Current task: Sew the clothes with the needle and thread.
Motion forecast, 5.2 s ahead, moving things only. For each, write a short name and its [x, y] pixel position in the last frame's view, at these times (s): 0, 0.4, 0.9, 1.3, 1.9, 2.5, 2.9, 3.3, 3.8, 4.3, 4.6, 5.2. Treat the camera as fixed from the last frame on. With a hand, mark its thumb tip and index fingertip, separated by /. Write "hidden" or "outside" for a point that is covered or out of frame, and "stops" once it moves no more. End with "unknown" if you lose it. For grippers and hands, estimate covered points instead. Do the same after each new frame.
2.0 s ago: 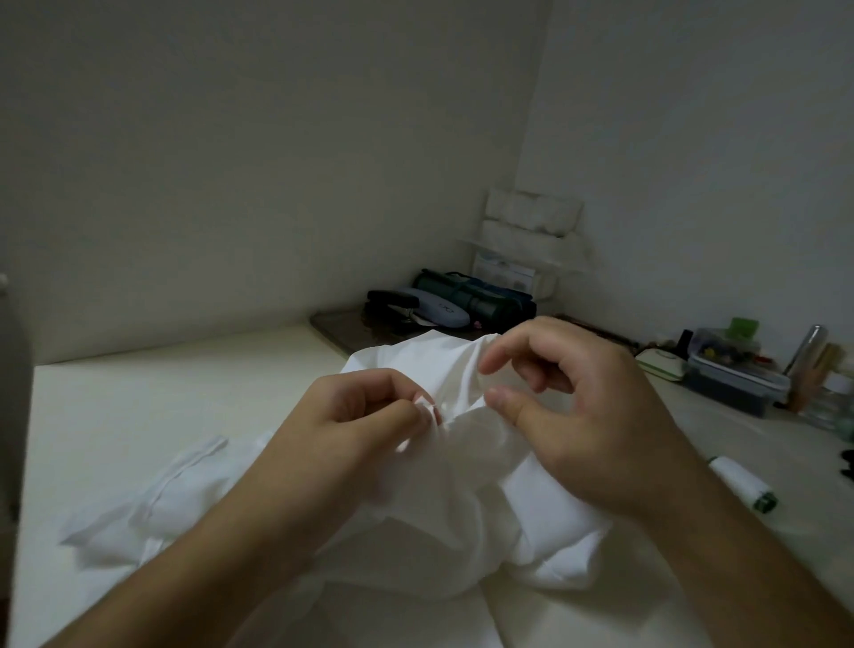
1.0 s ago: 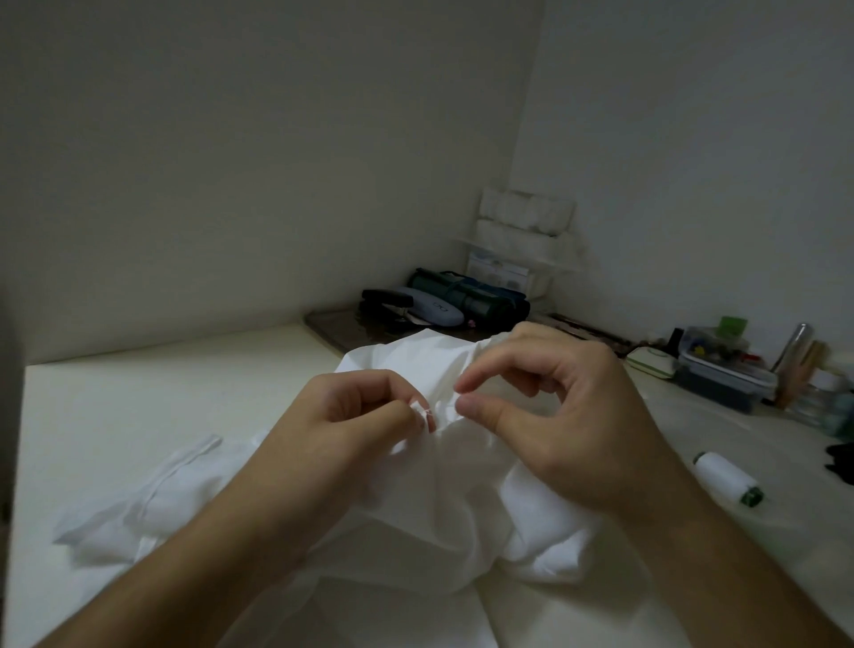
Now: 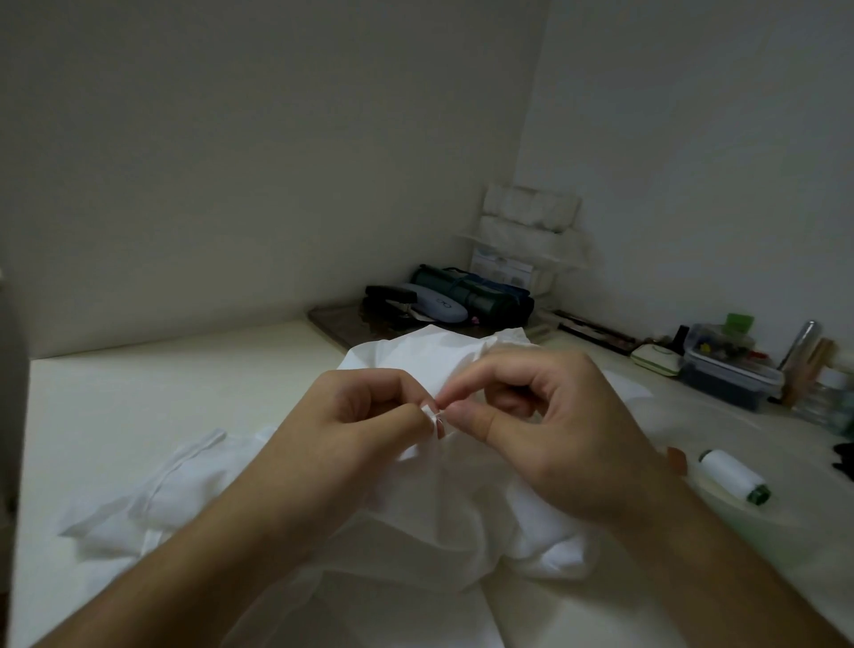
sewing needle with white thread: [518, 397] [548, 365] [514, 399] [545, 377] [507, 408] [511, 402] [543, 378] [512, 408] [521, 394] [533, 387] [543, 377] [551, 380]
left hand: [435, 422]/[452, 441] [434, 423]/[450, 444] [439, 424]/[454, 442] [435, 425]/[455, 443] [440, 427]/[452, 443] [439, 425]/[455, 444] [434, 423]/[455, 439] [440, 427]/[454, 442] [439, 426]/[455, 442] [440, 430]/[453, 444] [433, 428]/[450, 442] [408, 412]/[430, 429]
right hand: [448, 409]/[442, 411] [500, 354]/[497, 364] [456, 405]/[460, 418] [487, 373]/[479, 363] [451, 409]/[454, 429] [461, 403]/[468, 423] [486, 367]/[480, 370] [456, 410]/[458, 426] [465, 397]/[471, 418] [472, 390]/[482, 412] [482, 367]/[480, 387] [517, 407]/[477, 391]

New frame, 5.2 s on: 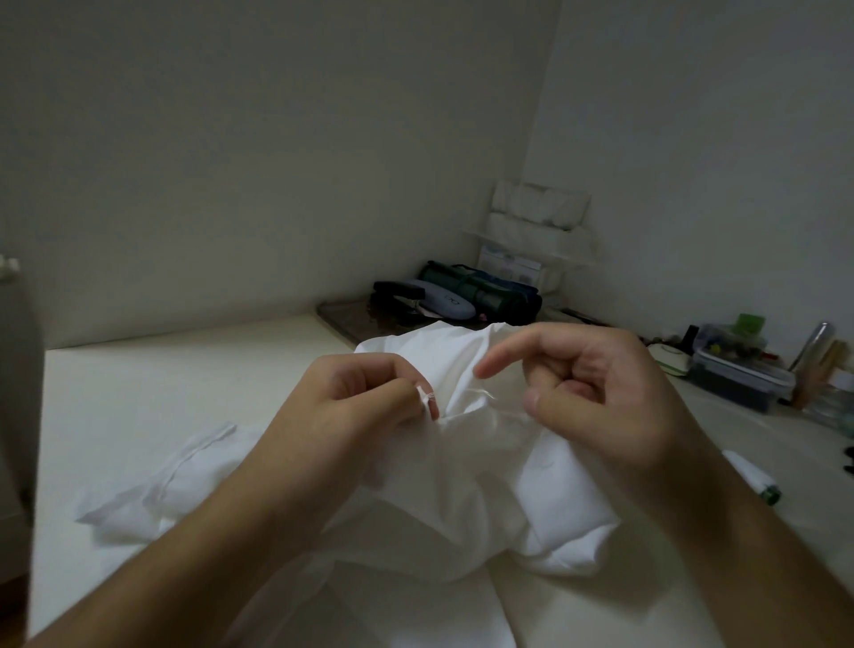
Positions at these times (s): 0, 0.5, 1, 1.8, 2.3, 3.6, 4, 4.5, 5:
sewing needle with white thread: [564, 375] [557, 375] [580, 351] [561, 369] [576, 353] [534, 389] [566, 361] [579, 347] [555, 304]
left hand: [422, 405]/[443, 422] [421, 408]/[441, 427] [419, 409]/[438, 430] [425, 412]/[443, 429] [424, 400]/[444, 413] [423, 389]/[432, 402] [415, 389]/[436, 396] [431, 374]/[443, 382] [429, 366]/[442, 377]
right hand: [530, 402]/[490, 385] [493, 375]/[499, 389] [552, 355]/[528, 352] [501, 371]/[511, 392] [524, 343]/[527, 366] [474, 392]/[482, 407] [508, 359]/[511, 378] [533, 340]/[524, 355] [545, 322]/[495, 299]

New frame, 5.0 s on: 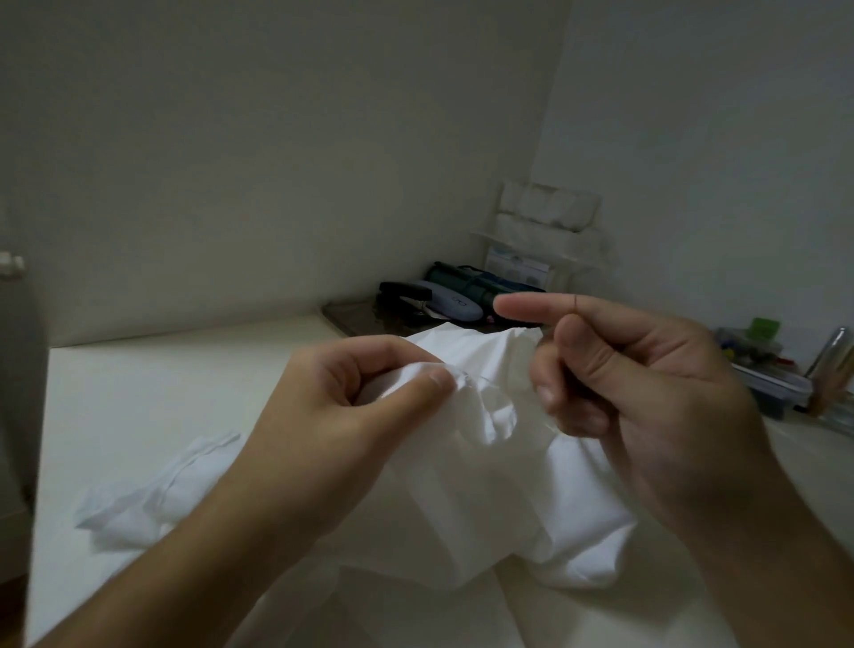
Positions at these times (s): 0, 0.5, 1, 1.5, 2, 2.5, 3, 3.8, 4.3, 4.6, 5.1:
sewing needle with white thread: [575, 306] [474, 389] [477, 391] [481, 401] [479, 411] [484, 410] [514, 397] [483, 402] [478, 406] [479, 406] [472, 406]
left hand: [442, 369]/[455, 381] [442, 382]/[468, 393] [446, 385]/[473, 395] [444, 386]/[464, 409] [447, 385]/[463, 391] [442, 390]/[451, 400] [458, 404]/[465, 414] [447, 399]/[453, 418] [449, 399]/[456, 422] [462, 406]/[459, 420] [461, 404]/[464, 422]
right hand: [564, 325]/[511, 301] [493, 392]/[504, 414] [489, 393]/[510, 420] [494, 404]/[506, 428] [489, 423]/[502, 438] [490, 406]/[496, 421] [522, 397]/[535, 416] [497, 402]/[498, 419] [484, 401]/[500, 421] stops

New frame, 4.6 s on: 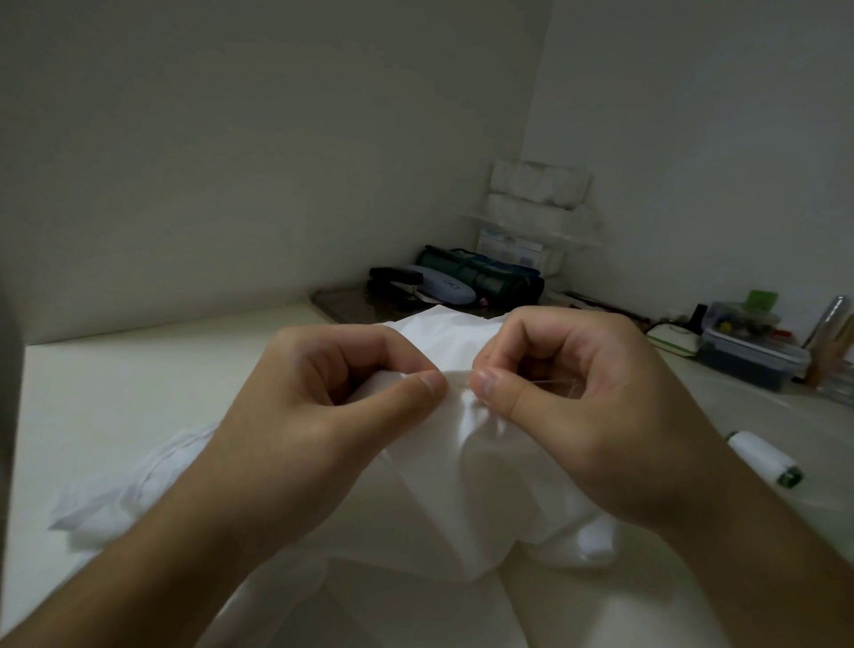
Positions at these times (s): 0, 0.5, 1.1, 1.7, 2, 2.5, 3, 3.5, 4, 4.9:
sewing needle with white thread: [468, 385] [461, 386] [465, 377] [470, 374] [474, 376] [472, 382] [466, 388] [455, 364] [446, 360] [453, 372]
left hand: [448, 384]/[446, 399] [448, 383]/[452, 401] [446, 376]/[441, 395] [439, 375]/[446, 386] [443, 375]/[446, 387] [444, 383]/[446, 400] [451, 385]/[458, 402] [439, 373]/[447, 387] [435, 369]/[450, 379] [461, 382]/[455, 383]
right hand: [474, 378]/[495, 401] [469, 382]/[492, 405] [472, 378]/[495, 396] [483, 374]/[493, 387] [481, 376]/[491, 388] [484, 382]/[497, 396] [477, 388]/[490, 400] [500, 354]/[478, 390] [483, 384]/[473, 386] [451, 393]/[441, 352]

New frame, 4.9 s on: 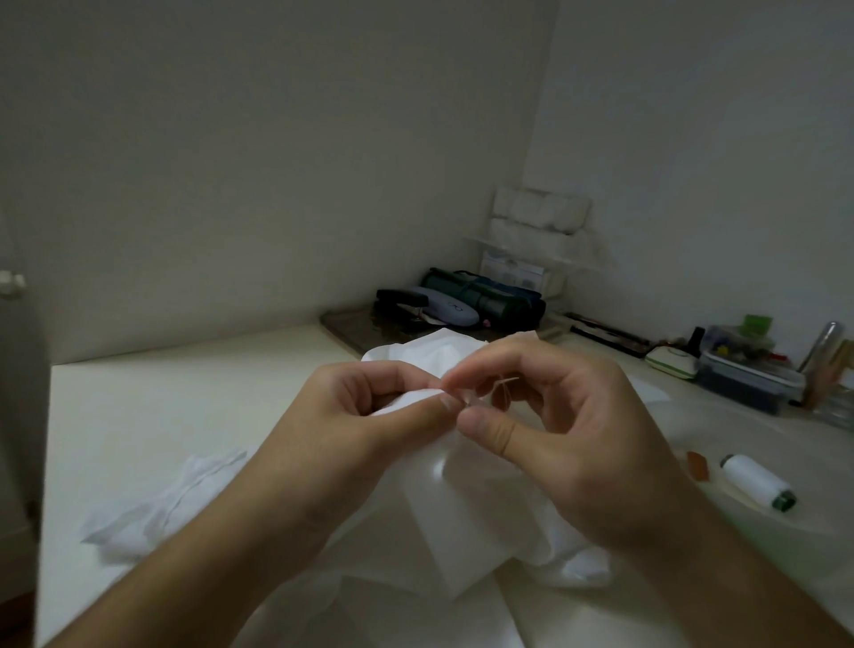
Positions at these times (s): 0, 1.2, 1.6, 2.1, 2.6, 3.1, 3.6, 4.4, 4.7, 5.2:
white garment: [438, 490] [447, 497] [450, 503] [447, 496] stops
sewing needle with white thread: [460, 399] [568, 318] [592, 301] [556, 330] [546, 383] [532, 409] [567, 355] [537, 408] [559, 375] [530, 413]
left hand: [467, 408]/[461, 409] [474, 440]/[488, 427] [469, 464]/[523, 461] [443, 450]/[458, 475] [445, 407]/[439, 451] [455, 408]/[452, 461] [454, 414]/[447, 461] [456, 413]/[454, 466] [452, 414]/[448, 463] [462, 415]/[454, 468]
right hand: [459, 419]/[449, 381] [554, 333]/[543, 330] [574, 322]/[567, 317] [551, 335]/[539, 338] [488, 390]/[500, 405] [462, 420]/[459, 417] [521, 367]/[515, 329] [470, 413]/[456, 406] [508, 377]/[513, 399] [466, 411]/[464, 425]

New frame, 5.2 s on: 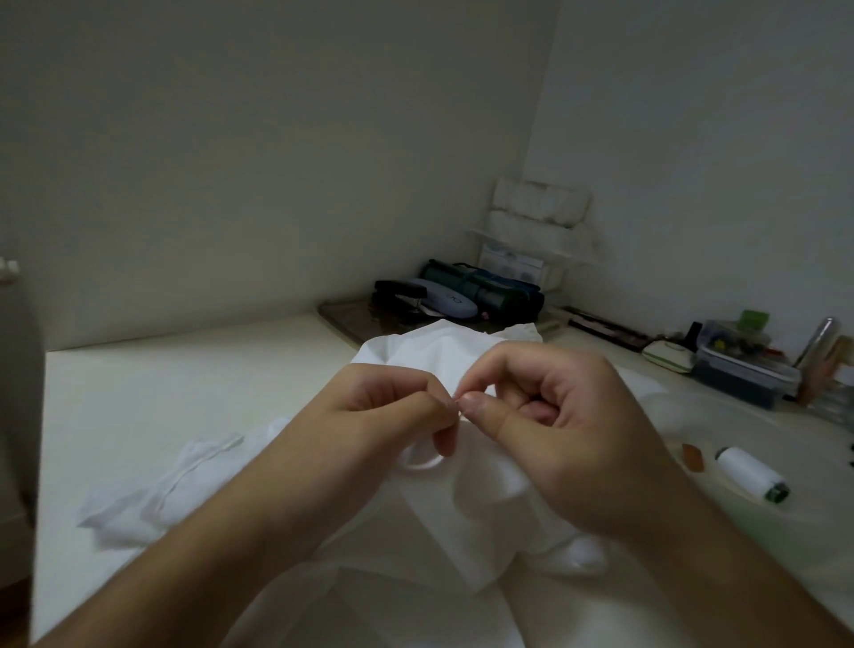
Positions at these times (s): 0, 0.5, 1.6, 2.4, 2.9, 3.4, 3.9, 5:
sewing needle with white thread: [528, 402] [548, 378] [534, 391] [556, 370] [546, 383] [553, 379] [518, 336] [472, 392]
left hand: [461, 402]/[452, 455] [444, 400]/[452, 445] [427, 382]/[444, 363] [435, 380]/[450, 403] [450, 385]/[471, 406] [446, 386]/[465, 404] [451, 386]/[471, 406] [438, 388]/[466, 406]
right hand: [464, 400]/[462, 413] [496, 377]/[507, 400] [460, 393]/[471, 411] [498, 370]/[511, 391] [467, 391]/[474, 393] [479, 389]/[493, 397] [532, 342]/[482, 320] [487, 397]/[501, 414]

